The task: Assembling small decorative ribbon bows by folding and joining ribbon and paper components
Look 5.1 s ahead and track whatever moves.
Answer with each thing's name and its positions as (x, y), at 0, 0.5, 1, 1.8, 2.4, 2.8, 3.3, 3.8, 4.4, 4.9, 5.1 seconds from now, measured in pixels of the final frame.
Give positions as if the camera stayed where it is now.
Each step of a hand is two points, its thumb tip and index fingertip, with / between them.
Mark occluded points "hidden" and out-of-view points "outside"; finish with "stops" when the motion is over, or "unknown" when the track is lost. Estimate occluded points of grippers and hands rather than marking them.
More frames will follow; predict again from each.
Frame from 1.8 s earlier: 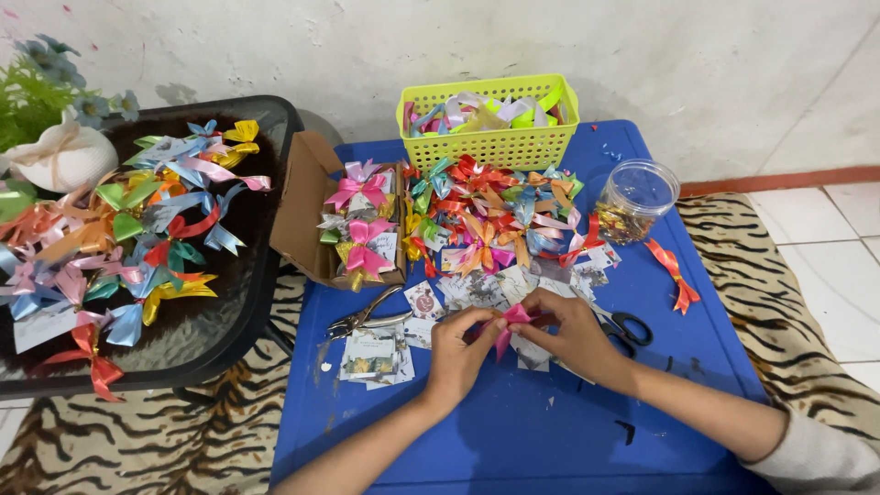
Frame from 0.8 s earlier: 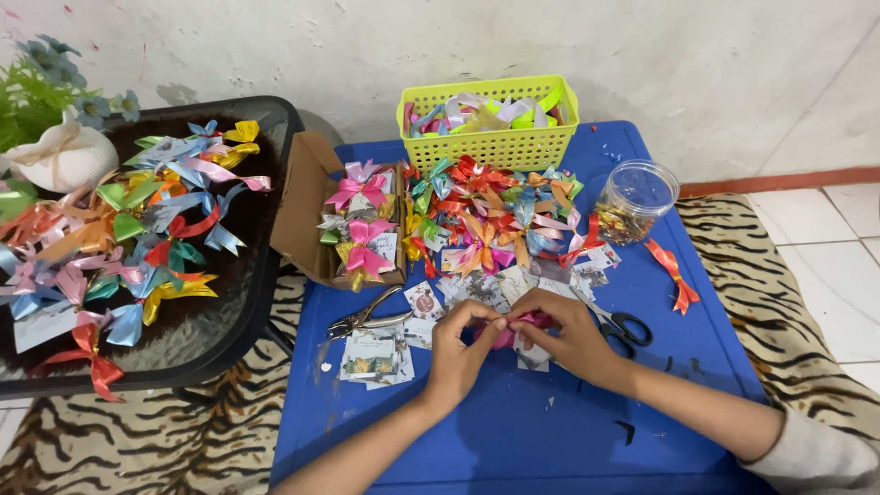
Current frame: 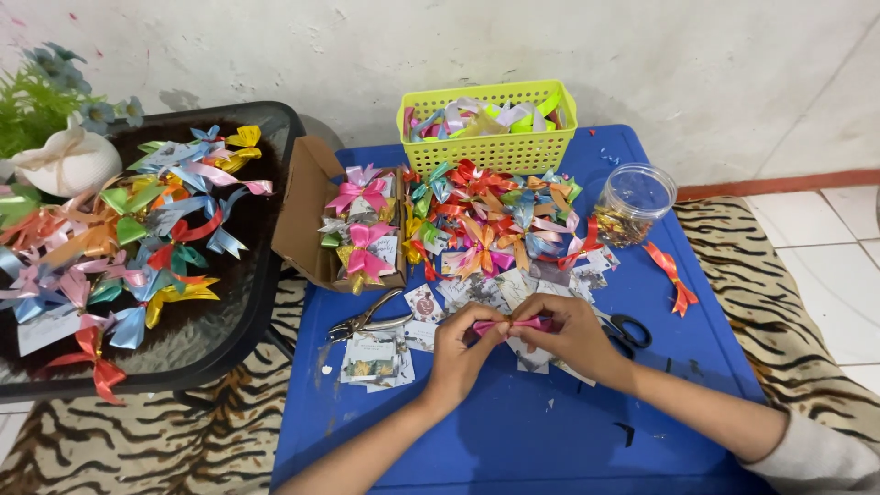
pink ribbon bow: (509, 326) (509, 324) (509, 328) (512, 333) (500, 327) (499, 325) (499, 325) (491, 330) (488, 332) (494, 323) (503, 321)
right hand: (512, 335)/(513, 329) (521, 294)/(513, 278) (514, 306)/(498, 276) (526, 277)/(524, 270) (506, 324)/(499, 320) (506, 321)/(498, 315) (507, 325)/(502, 318) (505, 324)/(500, 322) (506, 326)/(501, 323) (512, 310)/(502, 309) (520, 299)/(513, 276)

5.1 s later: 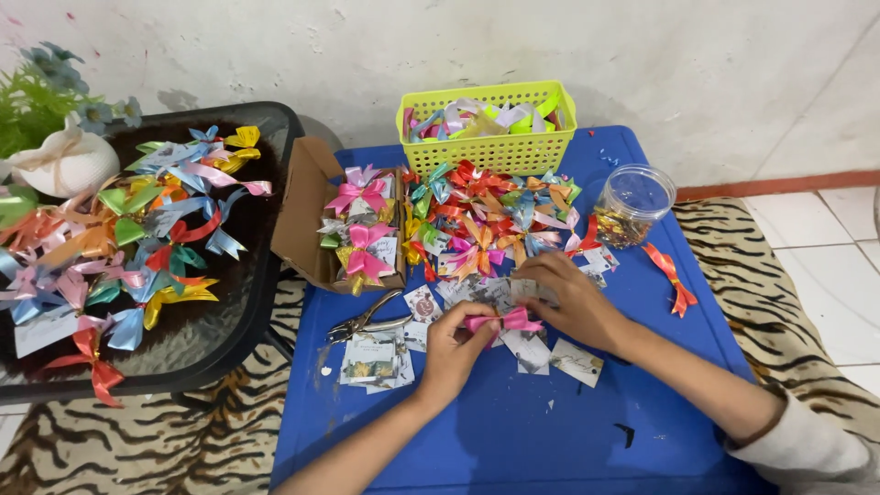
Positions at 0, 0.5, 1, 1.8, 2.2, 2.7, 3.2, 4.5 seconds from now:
pink ribbon bow: (503, 322) (506, 326) (507, 329) (515, 338) (514, 339) (501, 329) stops
printed paper tag: (500, 293) (505, 293) (507, 289) (521, 309) (520, 310) (508, 317) (502, 336) (505, 353)
left hand: (500, 322)/(499, 316) (502, 327)/(501, 319) (504, 327)/(506, 321) (512, 334)/(512, 334) (512, 335)/(516, 333) (501, 323)/(494, 322) (499, 321)/(491, 321) (498, 323)/(499, 327)
right hand: (520, 300)/(513, 277) (536, 295)/(520, 283) (530, 299)/(525, 272) (525, 300)/(517, 281) (522, 300)/(514, 282) (517, 307)/(498, 318) (511, 328)/(500, 319) (508, 333)/(495, 318)

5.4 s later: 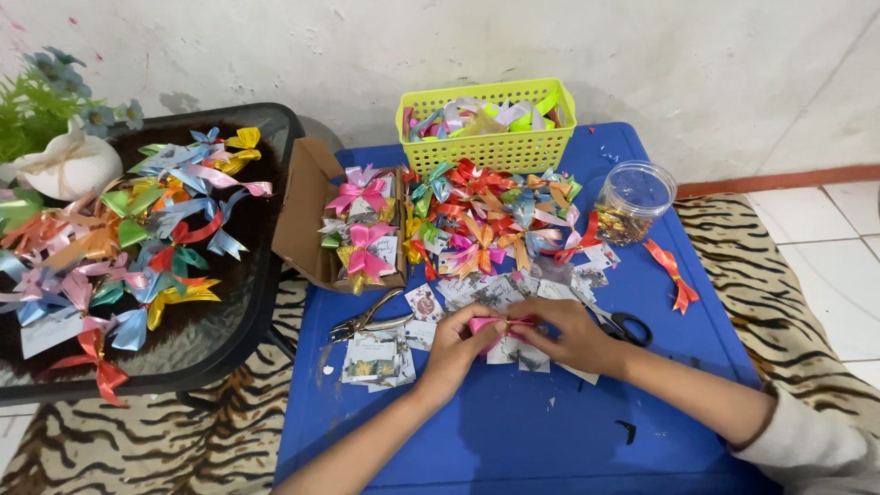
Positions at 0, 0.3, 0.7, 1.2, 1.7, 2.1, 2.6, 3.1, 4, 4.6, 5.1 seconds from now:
pink ribbon bow: (498, 326) (498, 325) (496, 325) (470, 294) (373, 213) (383, 223) (386, 235) (393, 227) (375, 231) stops
printed paper tag: (503, 349) (504, 350) (502, 346) (474, 315) (383, 243) (385, 250) hidden hidden (378, 247) stops
small card with round picture: (422, 302) (422, 302) (422, 302) (422, 302) (422, 302) (422, 302) (422, 302) (422, 302) (428, 308) (431, 312) (470, 308)
left hand: (506, 324)/(505, 322) (507, 328)/(505, 323) (508, 328)/(503, 325) (470, 295)/(474, 283) (375, 218)/(370, 210) (372, 226)/(366, 213) (379, 256)/(376, 250) (381, 243)/(382, 235) (453, 309)/(444, 272) (433, 329)/(436, 285) (468, 307)/(467, 275)
right hand: (513, 329)/(500, 314) (510, 328)/(499, 299) (509, 330)/(500, 298) (515, 317)/(504, 292) (512, 319)/(501, 301) (512, 319)/(499, 308) (511, 318)/(499, 315) (511, 321)/(498, 323) (513, 317)/(502, 305) stops

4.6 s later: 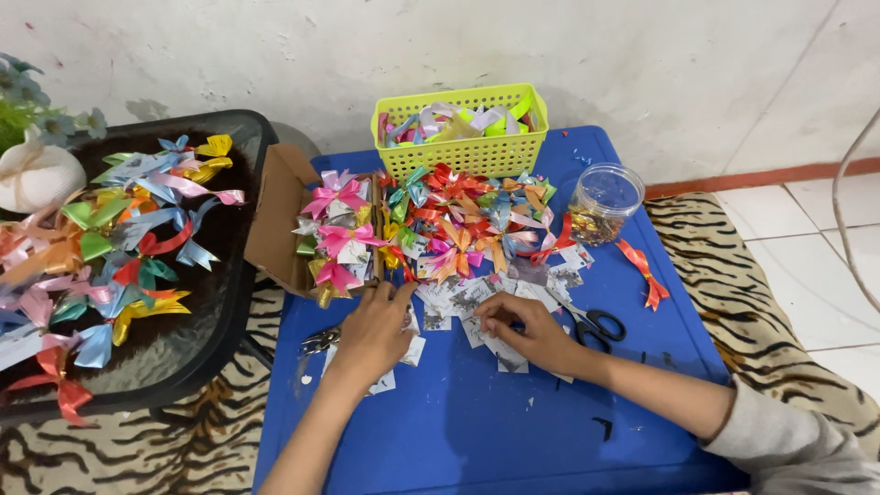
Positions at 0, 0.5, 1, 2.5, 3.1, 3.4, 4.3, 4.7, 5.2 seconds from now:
small card with round picture: (408, 316) (446, 311) (468, 309) hidden hidden hidden (453, 325) stops
sheer gold ribbon: (457, 128) (457, 128) (457, 128) (468, 124) (472, 124) (455, 123) (456, 290) (482, 325) (489, 310)
left hand: (410, 334)/(413, 289) (443, 310)/(442, 279) (472, 331)/(475, 303) (482, 338)/(478, 302) (483, 337)/(480, 301) (484, 337)/(481, 301) (475, 341)/(445, 274) (451, 319)/(465, 328) (450, 310)/(449, 324)
right hand: (487, 322)/(474, 314) (487, 317)/(473, 309) (488, 314)/(475, 304) (491, 121)/(484, 105) (491, 109)/(492, 113) (448, 120)/(456, 122) (460, 288)/(456, 289) (490, 309)/(480, 298) (523, 296)/(524, 310)

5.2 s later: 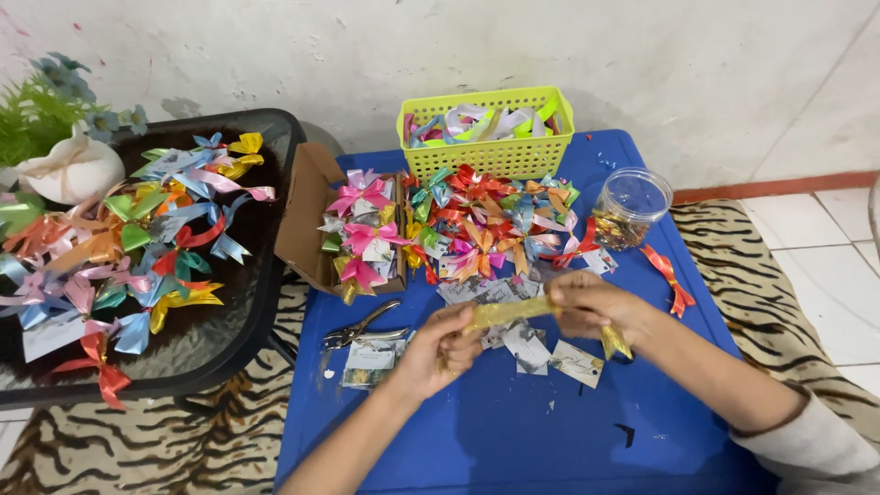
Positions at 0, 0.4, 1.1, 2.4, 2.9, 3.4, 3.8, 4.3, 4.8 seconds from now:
sheer gold ribbon: (514, 311) (511, 285) (519, 284) (506, 328) (508, 318) (508, 318) (508, 317) (513, 330) (508, 337)
left hand: (476, 309)/(474, 323) (454, 298)/(458, 306) (488, 317)/(491, 302) (514, 332)/(508, 330) (513, 329)/(510, 322) (511, 328)/(513, 325) (513, 328)/(513, 323) (516, 340)/(512, 330) (513, 340)/(511, 334)
right hand: (548, 298)/(548, 311) (559, 269)/(565, 285) (569, 268)/(563, 283) (520, 321)/(525, 319) (519, 321)/(519, 322) (517, 321)/(522, 325) (516, 324)/(519, 320) (523, 311)/(514, 325) (520, 324)/(519, 330)

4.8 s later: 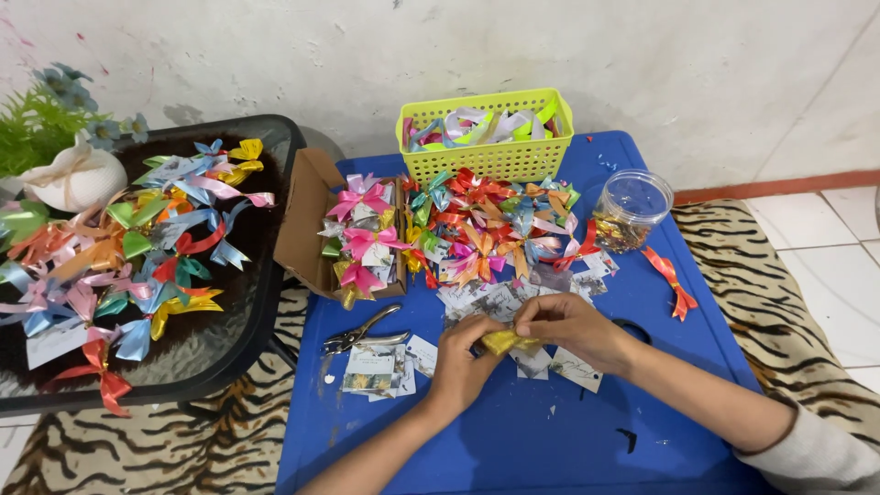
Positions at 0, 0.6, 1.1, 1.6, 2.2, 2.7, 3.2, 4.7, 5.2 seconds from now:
sheer gold ribbon: (506, 341) (507, 344) (507, 342) (508, 348) (518, 328) (523, 295) (519, 295) (512, 322) (509, 323)
left hand: (511, 344)/(509, 339) (500, 354)/(511, 338) (512, 350)/(519, 328) (509, 347)/(512, 340) (522, 345)/(517, 318) (475, 314)/(480, 315) (448, 307)/(450, 309) (514, 335)/(511, 329) (509, 334)/(507, 329)
right hand: (517, 328)/(516, 335) (516, 339)/(519, 338) (521, 336)/(520, 329) (516, 345)/(514, 335) (521, 317)/(520, 316) (553, 265)/(571, 300) (565, 268)/(573, 285) (516, 328)/(517, 325) (515, 326)/(517, 326)

